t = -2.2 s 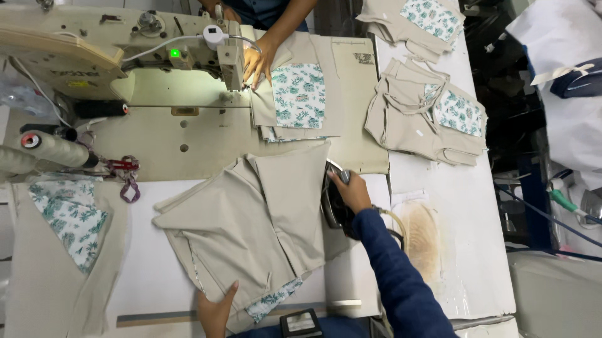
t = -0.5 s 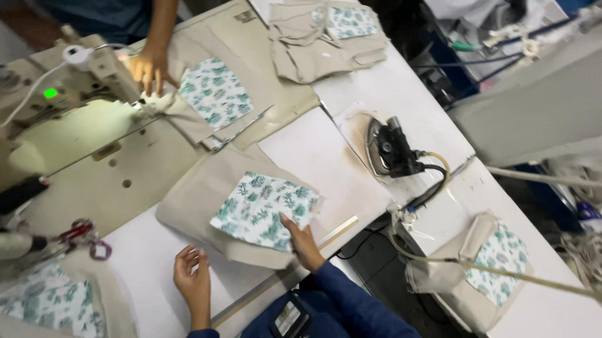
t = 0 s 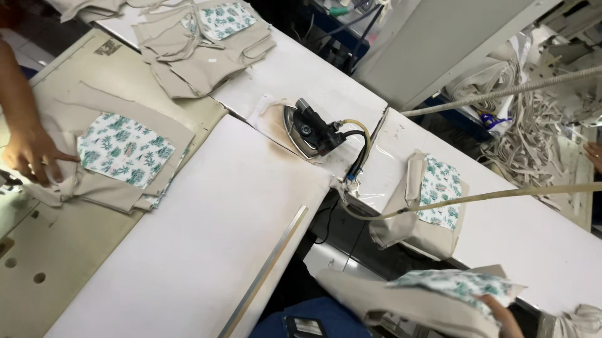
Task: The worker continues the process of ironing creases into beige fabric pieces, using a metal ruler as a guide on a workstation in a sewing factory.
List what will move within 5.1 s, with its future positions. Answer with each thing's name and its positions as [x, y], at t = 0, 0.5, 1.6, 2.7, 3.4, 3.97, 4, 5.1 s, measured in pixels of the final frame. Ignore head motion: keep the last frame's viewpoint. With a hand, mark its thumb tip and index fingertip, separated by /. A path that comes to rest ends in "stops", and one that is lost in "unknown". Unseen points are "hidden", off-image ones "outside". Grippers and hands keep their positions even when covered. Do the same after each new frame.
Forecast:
long metal ruler: [265, 270] [265, 270] [265, 270] [265, 270] [271, 272] [213, 286] [215, 286] [220, 288]
beige shorts with leaf-print pockets: [423, 300] [383, 210] stops
beige shorts with leaf-print pockets: outside outside outside [142, 288] [150, 282] stops
right hand: [478, 305]/[469, 297] [349, 255]/[355, 265] [188, 249]/[184, 252] [248, 188]/[270, 186] [292, 233]/[286, 234] [278, 207]/[272, 201] [280, 205]/[275, 198] [286, 201]/[279, 195]

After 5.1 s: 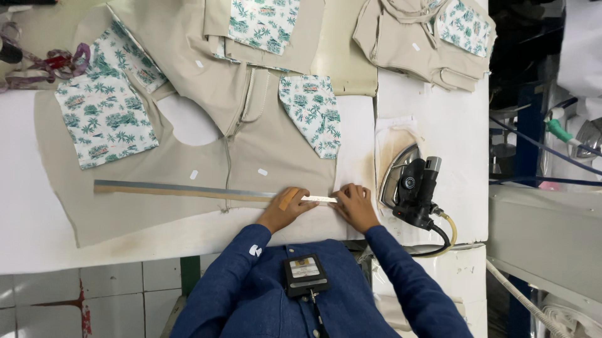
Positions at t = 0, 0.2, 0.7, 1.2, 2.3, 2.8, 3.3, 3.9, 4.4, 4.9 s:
black steam iron: [409, 188] [403, 185] [373, 213] [321, 226] [255, 221] [249, 219] [241, 220] [239, 219] [207, 221] [173, 230]
long metal ruler: [221, 194] [218, 196] [219, 196] [211, 197] [204, 202] [200, 205] [198, 207] [131, 219] stops
left hand: [306, 202]/[310, 202] [304, 205]/[309, 206] [305, 203]/[308, 205] [272, 204]/[267, 203] [233, 203]/[230, 203] [202, 210]/[197, 210] [196, 209]/[195, 205] [173, 234]/[166, 217] [173, 222]/[165, 219] [149, 223]/[142, 223]
right hand: [333, 206]/[334, 196] [412, 160]/[442, 153] [360, 207]/[373, 213] [304, 235]/[317, 227] [235, 233]/[255, 225] [230, 230]/[251, 222] [226, 237]/[245, 228] [223, 235]/[244, 227] [192, 241]/[214, 230] [160, 252]/[186, 239]

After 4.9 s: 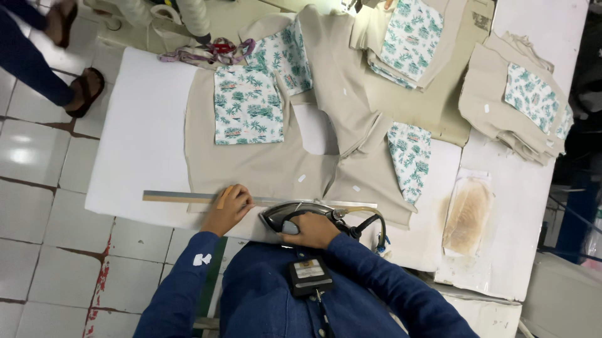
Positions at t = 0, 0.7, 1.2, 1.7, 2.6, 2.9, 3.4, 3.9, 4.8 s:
black steam iron: [299, 222] [266, 219] [259, 217] [247, 214] [199, 211] [224, 213] [430, 256] [475, 224] [475, 224]
long metal ruler: [262, 202] [260, 204] [257, 202] [256, 201] [259, 202] [261, 200] [254, 202] [276, 199] [303, 225]
left hand: [253, 207]/[246, 205] [226, 204]/[220, 205] [207, 207]/[201, 206] [194, 206]/[189, 207] [117, 259]/[113, 257] [145, 188]/[141, 185] [289, 204]/[288, 199] [316, 214]/[310, 197] [247, 89]/[238, 75]
right hand: [279, 237]/[293, 231] [239, 231]/[254, 224] [232, 229]/[249, 222] [218, 227]/[237, 221] [162, 232]/[183, 220] [182, 230]/[214, 227] [438, 232]/[436, 252] [428, 197]/[452, 176] [311, 137]/[304, 107]

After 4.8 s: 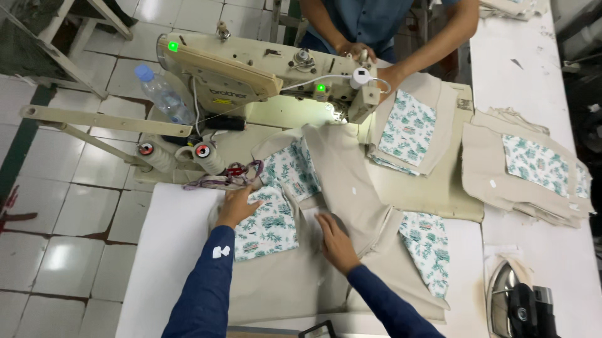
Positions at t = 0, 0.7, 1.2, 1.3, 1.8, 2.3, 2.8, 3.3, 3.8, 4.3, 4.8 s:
long metal ruler: [268, 332] [268, 332] [268, 332] [268, 332] [268, 332] [268, 332] [268, 332] [268, 332] outside [332, 314] [348, 304]
beige shorts with leaf-print pockets: [325, 239] [351, 266] [351, 258] [355, 259] [337, 257] [331, 251] [331, 231] [328, 255] stops
left hand: [262, 200]/[253, 187] [313, 307]/[313, 305] [380, 247]/[376, 217] [377, 233]/[375, 216] [248, 277]/[247, 275] [305, 213]/[285, 195] [245, 270]/[240, 276] [215, 291]/[209, 293] outside/[325, 337] [308, 306]/[297, 297] [330, 298]/[319, 290]
right hand: [326, 239]/[316, 213] [362, 291]/[373, 261] outside/[354, 324] outside/[384, 313] outside/[509, 331] [444, 200]/[445, 174] [406, 271]/[418, 280] [445, 304]/[452, 307] outside [378, 312]/[378, 306] [434, 322]/[436, 314]

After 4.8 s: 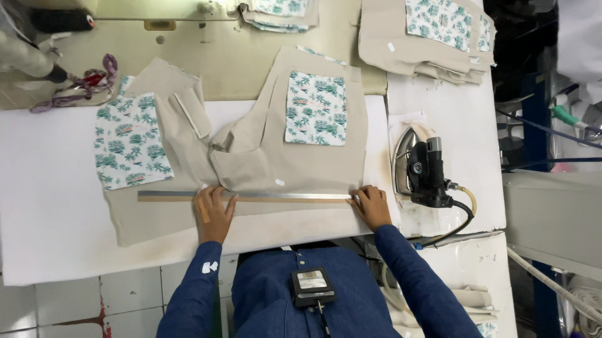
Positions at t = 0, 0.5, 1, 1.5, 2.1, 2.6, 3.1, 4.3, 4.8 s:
black steam iron: [420, 169] [420, 169] [420, 169] [419, 187] [361, 216] [306, 220] [301, 219] [251, 219] [254, 217]
long metal ruler: [252, 197] [251, 197] [256, 198] [258, 198] [255, 197] [251, 199] [252, 204] [236, 206] [209, 211]
left hand: [237, 197]/[223, 191] [331, 205]/[333, 200] [335, 203]/[340, 203] [337, 203]/[341, 203] [303, 206]/[299, 204] [269, 210]/[263, 205] [234, 213]/[229, 214] [194, 216]/[192, 215] [199, 234]/[193, 218]
right hand: [350, 200]/[352, 194] [344, 212]/[353, 197] [372, 194]/[365, 183] [414, 162]/[416, 176] [346, 226]/[355, 219] [288, 231]/[298, 222] [281, 230]/[296, 224] [226, 233]/[244, 225] [229, 231]/[247, 223]

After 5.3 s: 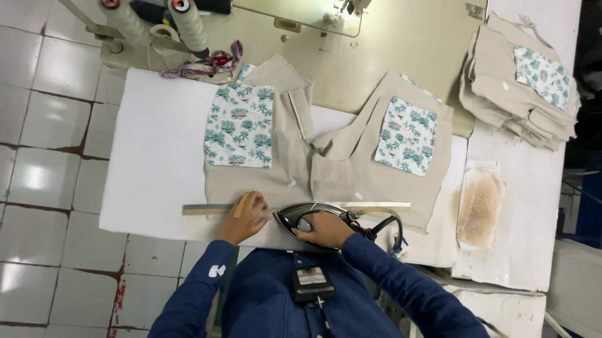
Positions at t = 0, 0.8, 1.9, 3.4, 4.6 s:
black steam iron: [313, 225] [276, 225] [225, 215] [497, 219] [489, 201]
long metal ruler: [296, 207] [293, 206] [295, 204] [316, 226] [390, 236]
beige shorts with leaf-print pockets: [325, 164] [325, 164] [325, 164] [325, 164] [337, 136]
left hand: [267, 220]/[263, 211] [235, 207]/[226, 208] [134, 233]/[137, 230] [312, 233]/[317, 228] [280, 85]/[272, 80]
right hand: [288, 229]/[301, 225] [255, 234]/[271, 228] [196, 229]/[214, 217] [495, 197]/[494, 213] [420, 128]/[420, 127]

